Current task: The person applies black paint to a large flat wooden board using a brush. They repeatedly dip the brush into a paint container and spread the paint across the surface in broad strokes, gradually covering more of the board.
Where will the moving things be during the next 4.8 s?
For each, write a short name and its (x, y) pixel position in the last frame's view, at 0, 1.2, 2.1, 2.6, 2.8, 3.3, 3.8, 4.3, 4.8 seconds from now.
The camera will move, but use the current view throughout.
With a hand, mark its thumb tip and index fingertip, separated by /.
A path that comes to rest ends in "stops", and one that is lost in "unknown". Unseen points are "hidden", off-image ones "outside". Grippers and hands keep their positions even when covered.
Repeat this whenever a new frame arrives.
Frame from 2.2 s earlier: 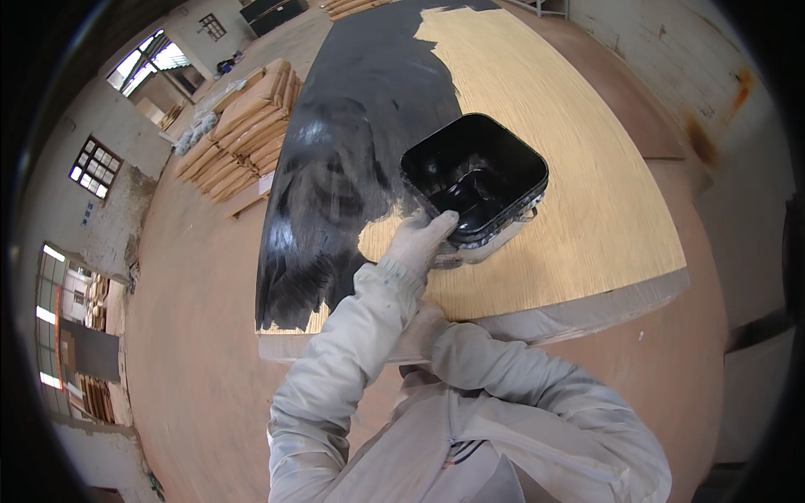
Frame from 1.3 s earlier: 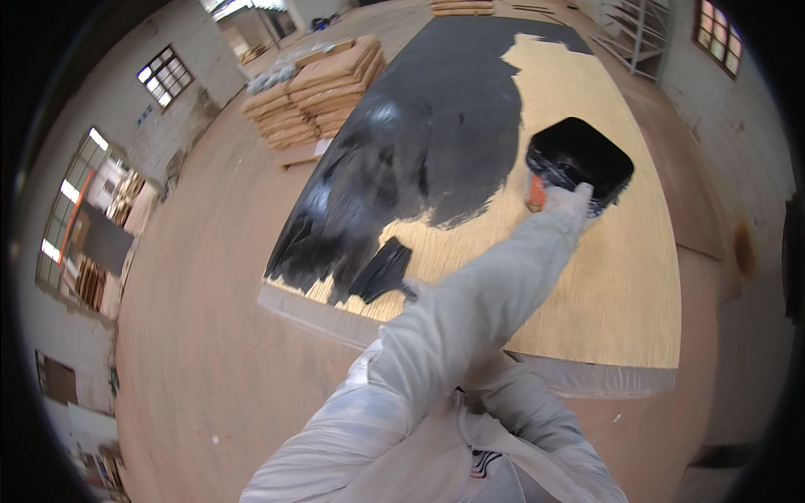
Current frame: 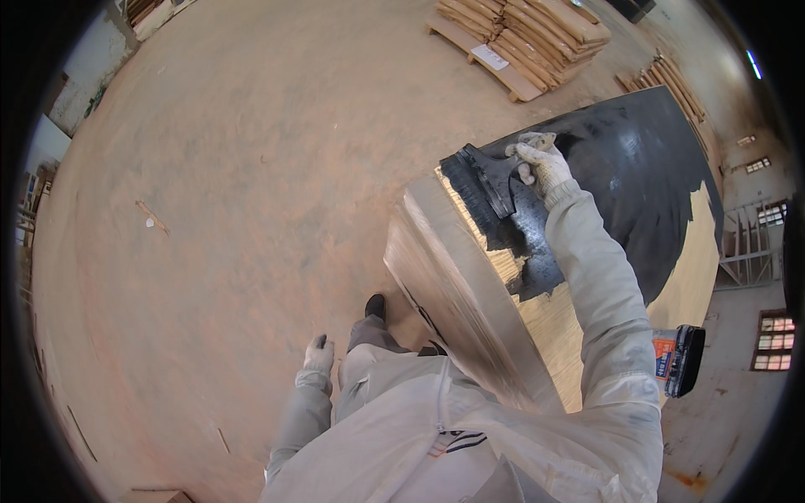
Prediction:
wide black paint brush: (494, 177) (484, 177) (485, 194) (492, 206) (520, 236) (525, 272) (554, 300) (548, 264) (530, 270)
left hand: (328, 338)/(325, 333) (321, 364)/(318, 361) (328, 350)/(325, 347) (328, 342)/(325, 339) (333, 347)/(330, 344) (332, 337)/(330, 335) (325, 314)/(324, 310) (339, 360)/(336, 356) (343, 410)/(340, 406)
right hand: (521, 144)/(523, 139) (510, 138)/(510, 136) (519, 160)/(520, 153) (522, 174)/(526, 167) (545, 205)/(547, 197) (563, 254)/(568, 246) (594, 285)/(599, 278) (579, 232)/(583, 223) (557, 235)/(559, 222)

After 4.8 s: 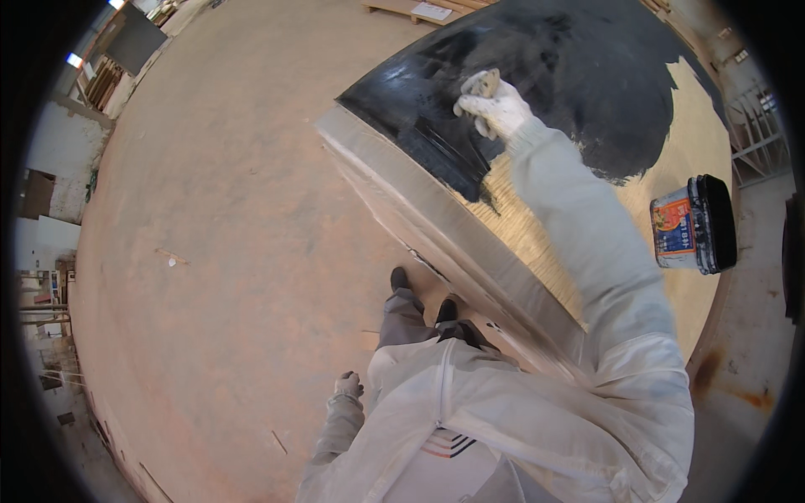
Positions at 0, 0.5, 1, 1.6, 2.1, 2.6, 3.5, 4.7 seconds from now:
wide black paint brush: (455, 148) (430, 138) (406, 108) (477, 165) (534, 224) (579, 295) (560, 258) (623, 322)
left hand: (356, 372)/(354, 370) (348, 358)/(346, 355) (342, 355)/(341, 352) (345, 342)/(344, 339) (364, 361)/(361, 356) (366, 352)/(364, 349) (362, 342)/(359, 337) (365, 335)/(362, 328)
right hand: (464, 101)/(467, 91) (436, 94)/(439, 86) (408, 71)/(411, 64) (497, 125)/(502, 116) (552, 186)/(556, 176) (611, 276)/(615, 266) (575, 227)/(577, 213) (642, 304)/(643, 292)

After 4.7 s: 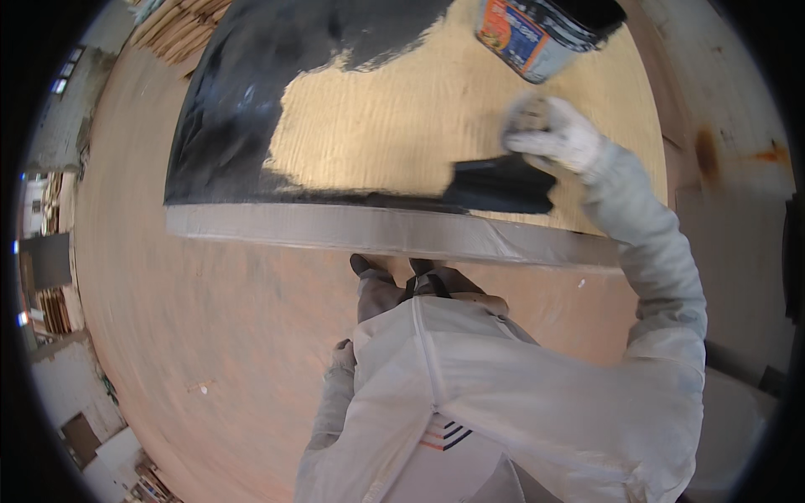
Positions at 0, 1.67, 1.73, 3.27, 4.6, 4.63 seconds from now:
wide black paint brush: (504, 180) (594, 200) (585, 199) (409, 125) (309, 111) (309, 112)
left hand: (350, 340)/(346, 335) (339, 316)/(337, 310) (339, 318)/(336, 312) (317, 289)/(318, 285) (323, 295)/(325, 293) (324, 295)/(326, 294)
right hand: (510, 143)/(507, 128) (614, 170)/(613, 156) (601, 170)/(599, 154) (494, 135)/(487, 118) (342, 87)/(335, 75) (340, 85)/(334, 72)

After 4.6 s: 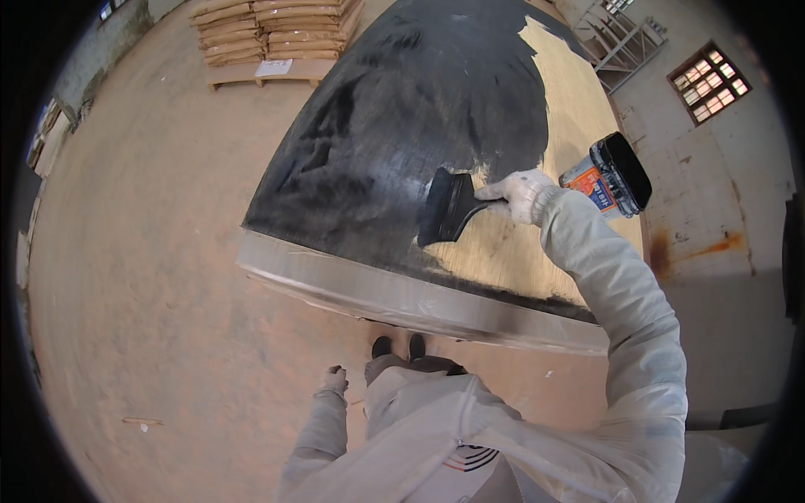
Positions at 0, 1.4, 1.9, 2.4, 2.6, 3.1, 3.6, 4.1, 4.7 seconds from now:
wide black paint brush: (454, 205) (491, 169) (487, 162) (509, 182) (493, 189) (556, 263) (659, 277) (652, 168) (595, 168)
left hand: (343, 367)/(341, 366) (342, 366)/(340, 364) (339, 366)/(339, 365) (339, 367)/(340, 366) (338, 372)/(339, 371) (368, 365)/(366, 361) (550, 378)/(547, 370) (574, 378)/(570, 366) (546, 356)/(545, 339)
right hand: (497, 198)/(486, 183) (521, 185)/(517, 171) (516, 175)/(514, 166) (519, 205)/(520, 201) (512, 217)/(514, 210) (578, 288)/(573, 268) (665, 304)/(668, 287) (668, 188)/(663, 174) (617, 176)/(598, 163)

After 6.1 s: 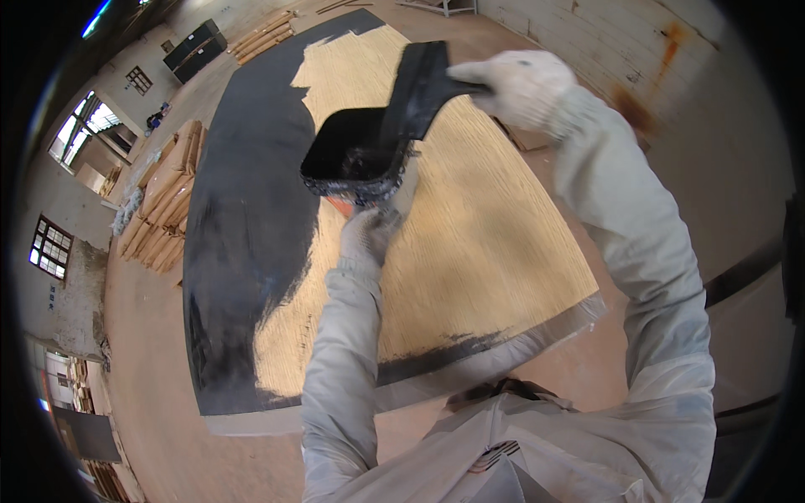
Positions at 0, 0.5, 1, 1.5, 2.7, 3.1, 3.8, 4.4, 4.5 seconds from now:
wide black paint brush: (424, 91) (531, 262) (428, 297) (299, 357) (543, 305) (553, 292) (569, 290) (556, 284) (575, 289)
left hand: (376, 211)/(377, 197) (367, 224)/(357, 209) (372, 447)/(370, 435) (377, 491)/(378, 489) (369, 454)/(371, 450) (372, 455)/(374, 451) (400, 455)/(399, 451) (393, 459)/(392, 455) (396, 461)/(395, 457)
right hand: (484, 98)/(465, 77) (562, 282)/(562, 257) (460, 314)/(457, 286) (328, 359)/(326, 345) (566, 337)/(571, 322) (582, 315)/(582, 300) (593, 315)/(591, 297) (581, 313)/(583, 289) (595, 322)/(598, 299)

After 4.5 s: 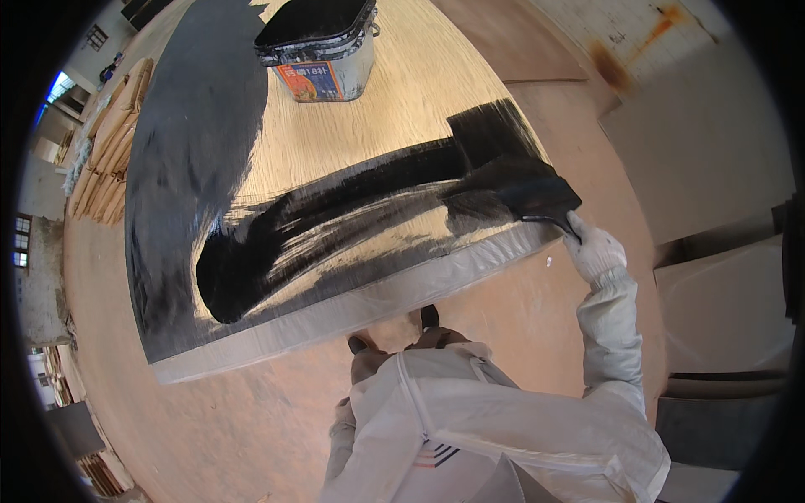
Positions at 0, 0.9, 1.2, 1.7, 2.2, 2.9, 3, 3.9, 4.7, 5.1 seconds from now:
wide black paint brush: (545, 201) (450, 225) (379, 231) (423, 250) (354, 191) (284, 151) (265, 162) (302, 250) (208, 283) (216, 289)
left hand: (351, 396)/(350, 393) (320, 386)/(321, 382) (332, 388)/(334, 385) (306, 377)/(307, 372) (320, 387)/(321, 383) (329, 403)/(329, 399) (330, 403)/(331, 400) (342, 405)/(343, 401) (354, 412)/(357, 408) (340, 408)/(340, 403)
right hand: (567, 238)/(570, 216) (486, 255)/(491, 234) (425, 253)/(435, 254) (462, 289)/(467, 264) (384, 217)/(387, 198) (297, 167)/(304, 155) (281, 180)/(290, 165) (342, 261)/(338, 232) (226, 270)/(228, 254) (230, 276)/(229, 261)

